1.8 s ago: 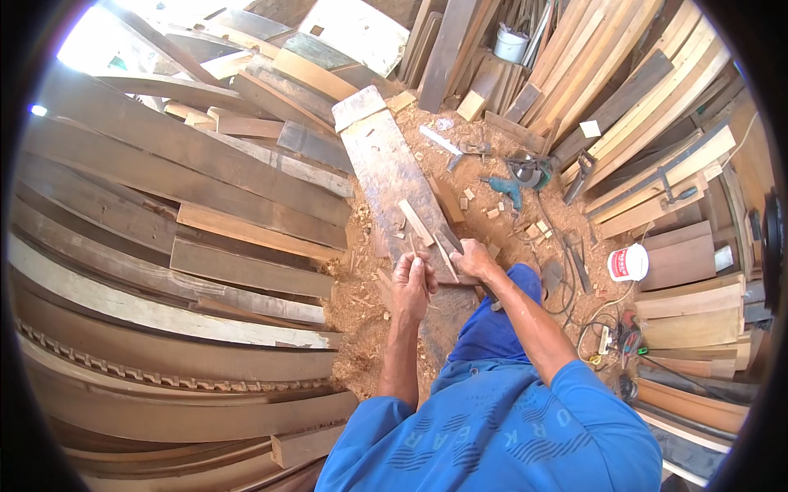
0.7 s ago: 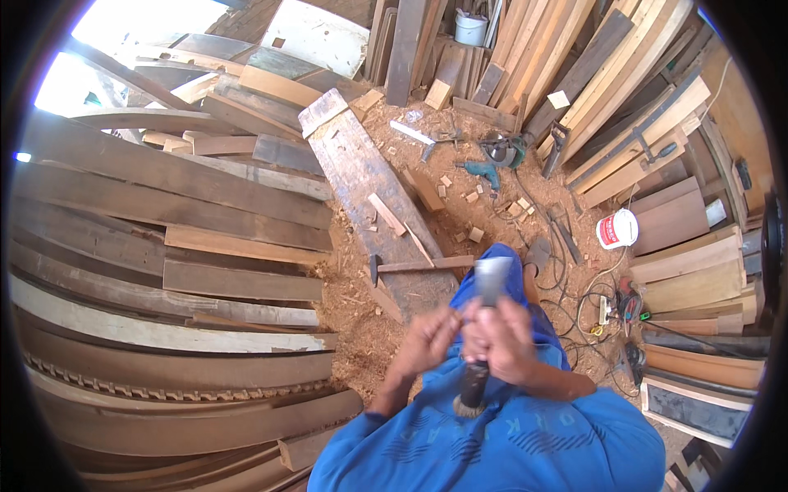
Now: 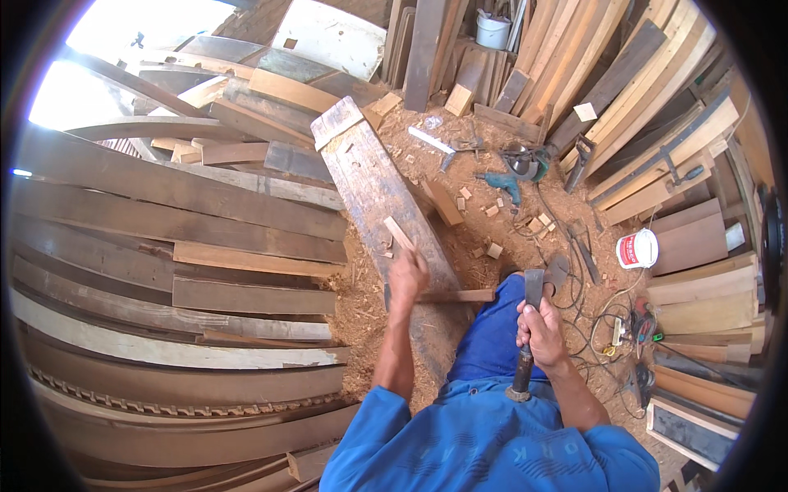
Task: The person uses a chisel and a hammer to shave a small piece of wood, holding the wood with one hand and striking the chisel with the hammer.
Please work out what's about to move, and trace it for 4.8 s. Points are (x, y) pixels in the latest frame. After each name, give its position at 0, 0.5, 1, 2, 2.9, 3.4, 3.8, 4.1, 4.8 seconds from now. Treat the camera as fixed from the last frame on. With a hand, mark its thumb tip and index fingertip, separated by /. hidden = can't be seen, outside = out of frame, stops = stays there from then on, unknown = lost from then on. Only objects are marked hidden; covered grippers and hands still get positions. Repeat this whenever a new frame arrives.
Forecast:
wide chisel with dark handle: (527, 335) (530, 319) (516, 324) (452, 325) (385, 278) (404, 305) (416, 292) (426, 291) (392, 292)
hammer with wooden handle: (441, 296) (441, 296) (441, 296) (441, 296) (478, 337) (500, 305) (497, 302) (499, 301) (506, 299)
thin whittled wooden peg: (399, 229) (371, 177) stops
long thin wooden stick: (416, 260) (377, 195) (373, 202) stops
small flat wood strip: (400, 236) (400, 236) (398, 241) (404, 272) (404, 272) (404, 272) (428, 313) (443, 311) (412, 294)
left hand: (419, 256)/(414, 256) (374, 200)/(360, 194) (411, 256)/(391, 255) (471, 343)/(495, 327) (415, 271)/(409, 259) (411, 283)/(409, 274) (424, 290)/(413, 277) (433, 293)/(430, 275) (410, 287)/(396, 280)
right hand: (528, 307)/(522, 310) (529, 291)/(525, 294) (511, 298)/(507, 302) (443, 297)/(438, 300) (511, 358)/(514, 347) (513, 338)/(512, 336) (512, 340)/(509, 337) (512, 340)/(509, 337) (512, 342)/(514, 342)

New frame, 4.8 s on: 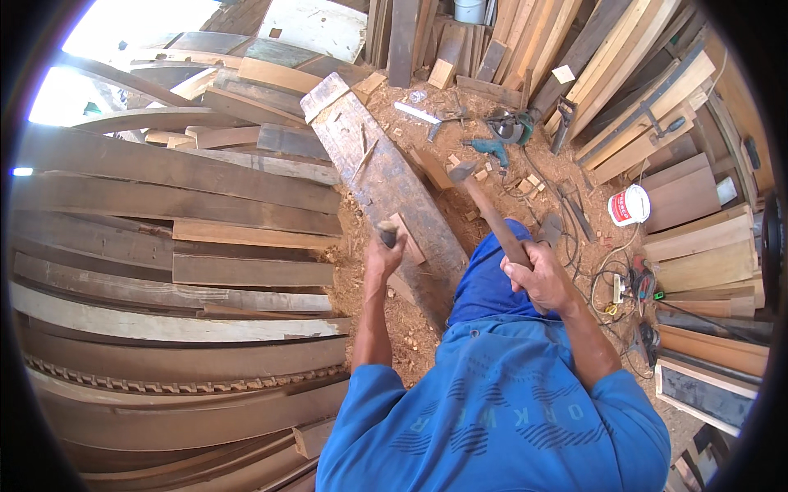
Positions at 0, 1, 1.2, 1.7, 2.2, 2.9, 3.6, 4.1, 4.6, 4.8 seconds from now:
wide chisel with dark handle: (388, 241) (373, 199) (371, 201) (368, 208) (372, 212) (368, 218) (373, 218) (445, 265) (485, 282) (485, 282)
hammer with wooden handle: (497, 226) (493, 200) (489, 201) (468, 205) (402, 196) (352, 204) (420, 196) (448, 272) stops
small flat wood strip: (408, 240) (408, 240) (408, 240) (408, 240) (408, 240) (408, 240) (408, 240) (399, 250) (438, 255) (440, 254)
left hand: (406, 234)/(392, 231) (388, 183)/(381, 185) (385, 185)/(380, 188) (384, 194)/(379, 195) (387, 198)/(380, 198) (384, 204)/(377, 202) (386, 203)/(384, 208) (471, 277)/(465, 266) (428, 256)/(441, 271) (426, 255)/(441, 271)
right hand: (508, 265)/(510, 269) (507, 250)/(498, 206) (506, 250)/(493, 207) (461, 244)/(477, 214) (421, 212)/(419, 177) (364, 235)/(379, 212) (429, 221)/(440, 214) (441, 248)/(437, 245) (465, 279)/(466, 283) (465, 281)/(471, 276)

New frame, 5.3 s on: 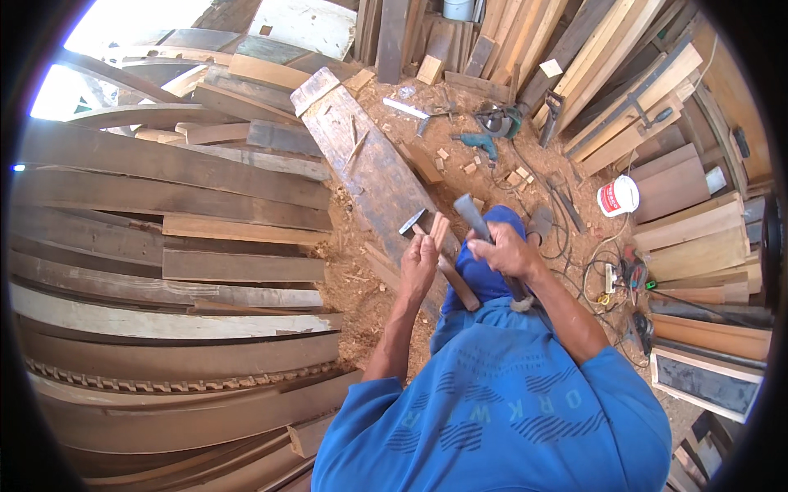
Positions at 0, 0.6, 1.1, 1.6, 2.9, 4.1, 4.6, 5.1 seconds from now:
wide chisel with dark handle: (492, 252) (495, 234) (494, 235) (501, 235) (526, 293) (490, 319) (554, 319) (501, 324)
small flat wood strip: (441, 235) (451, 251) (443, 237) (448, 240) (448, 259) (478, 191) (495, 309) (486, 200)
narrow split wood strip: (433, 230) (382, 229) (388, 217) (387, 210) (397, 208) stops
left hand: (424, 237)/(435, 247) (375, 219)/(385, 220) (387, 208)/(390, 206) (385, 200)/(380, 201) (445, 276)/(456, 293) (458, 208)/(476, 224) (492, 305)/(493, 316) (468, 218)/(485, 237)
right hand: (470, 246)/(475, 252) (473, 221)/(477, 229) (473, 220)/(476, 227) (481, 226)/(482, 225) (530, 251)/(517, 259) (485, 271)/(472, 278) (558, 281)/(544, 286) (496, 279)/(484, 289)

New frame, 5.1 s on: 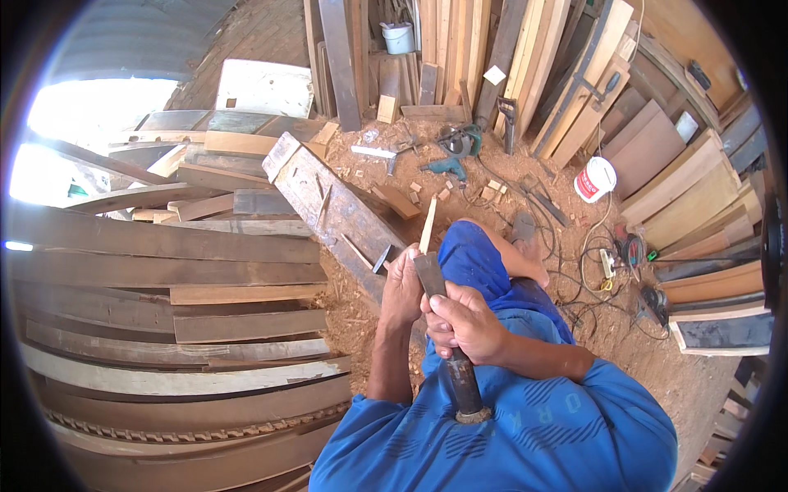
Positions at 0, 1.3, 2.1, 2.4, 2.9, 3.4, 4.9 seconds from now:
wide chisel with dark handle: (449, 338) (472, 325) (480, 284) (452, 336) (471, 329) (461, 332) (470, 335)
small flat wood strip: (427, 229) (449, 281) (441, 237) (436, 234) (447, 264) (449, 235) (453, 244)
left hand: (409, 249)/(430, 262) (436, 290)/(447, 310) (429, 251)/(449, 263) (420, 256)/(432, 257) (444, 295)/(448, 299) (440, 264)/(442, 270) (447, 267)/(455, 261)
right hand: (435, 299)/(427, 309) (467, 292)/(458, 301) (489, 232)/(474, 234) (439, 293)/(432, 304) (473, 290)/(461, 300) (451, 287)/(443, 298) (461, 294)/(451, 307)

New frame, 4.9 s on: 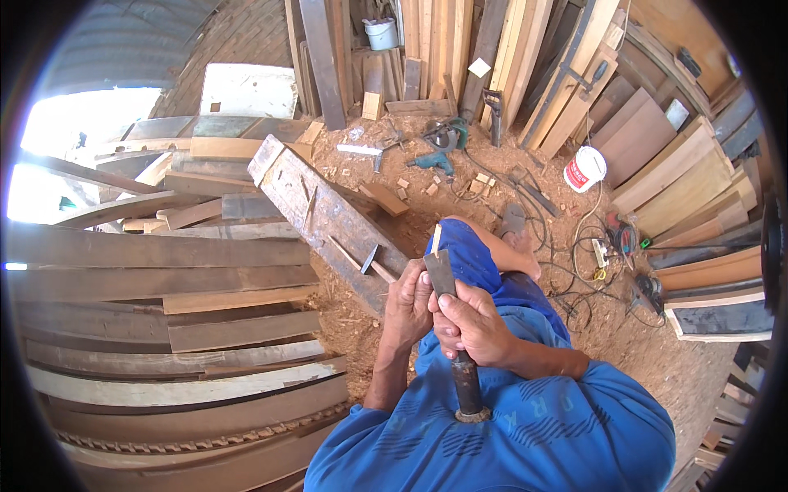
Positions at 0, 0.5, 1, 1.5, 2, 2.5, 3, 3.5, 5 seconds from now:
wide chisel with dark handle: (456, 337) (488, 277) (464, 304) (464, 330) (455, 333) (474, 318) (469, 327) (454, 332) (451, 330)
small flat wood strip: (435, 244) (451, 276) (432, 236) (443, 253) (435, 238) (430, 263) (446, 263) (439, 236) (434, 227)
left hand: (429, 268)/(438, 261) (450, 288)/(453, 281) (428, 247)/(442, 255) (438, 279)/(449, 288) (429, 261)/(440, 264) (429, 283)/(442, 283) (440, 294)/(446, 287) (417, 252)/(436, 260) (420, 247)/(439, 249)
right hand: (444, 296)/(435, 309) (468, 254)/(467, 249) (461, 257)/(447, 257) (462, 290)/(450, 298) (445, 289)/(436, 297) (469, 274)/(460, 280) (468, 290)/(459, 298) (440, 290)/(432, 299) (439, 285)/(430, 292)

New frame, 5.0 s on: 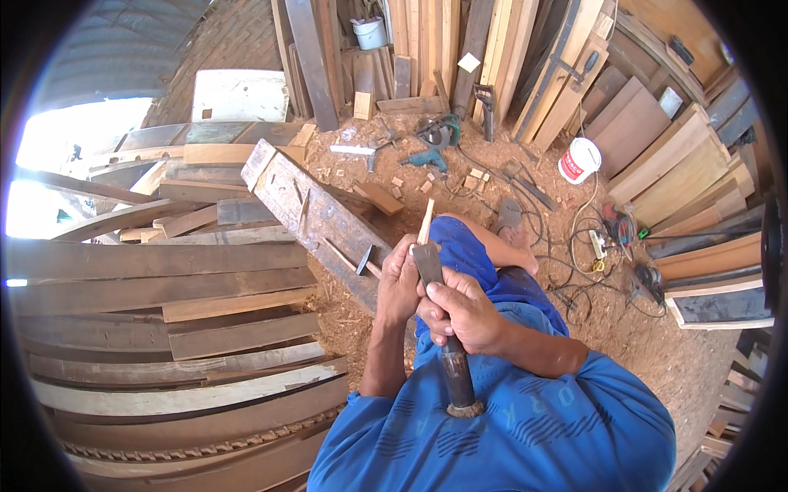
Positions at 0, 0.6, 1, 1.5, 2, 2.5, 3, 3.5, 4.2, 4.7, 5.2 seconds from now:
wide chisel with dark handle: (445, 330) (483, 309) (454, 320) (482, 321) (447, 333) (444, 331) (457, 336) (444, 335) (497, 317) (453, 331) (472, 293)
small flat wood strip: (425, 226) (433, 277) (423, 221) (458, 287) (428, 230) (420, 222) (433, 239) (423, 223) (468, 294) (433, 236) (430, 264)
left hand: (412, 247)/(431, 249) (425, 292)/(447, 296) (415, 245)/(435, 250) (432, 289)/(441, 308) (416, 250)/(429, 259) (407, 247)/(426, 254) (433, 282)/(441, 283) (398, 234)/(418, 248) (443, 303)/(449, 319) (422, 262)/(427, 271) (412, 276)/(432, 297)
right hand: (431, 285)/(423, 293) (484, 266)/(472, 274) (444, 270)/(436, 276) (474, 290)/(465, 300) (433, 290)/(427, 297) (428, 288)/(421, 295) (454, 296)/(446, 305) (427, 292)/(422, 301) (491, 280)/(480, 288) (441, 292)/(434, 300) (457, 256)/(449, 255)

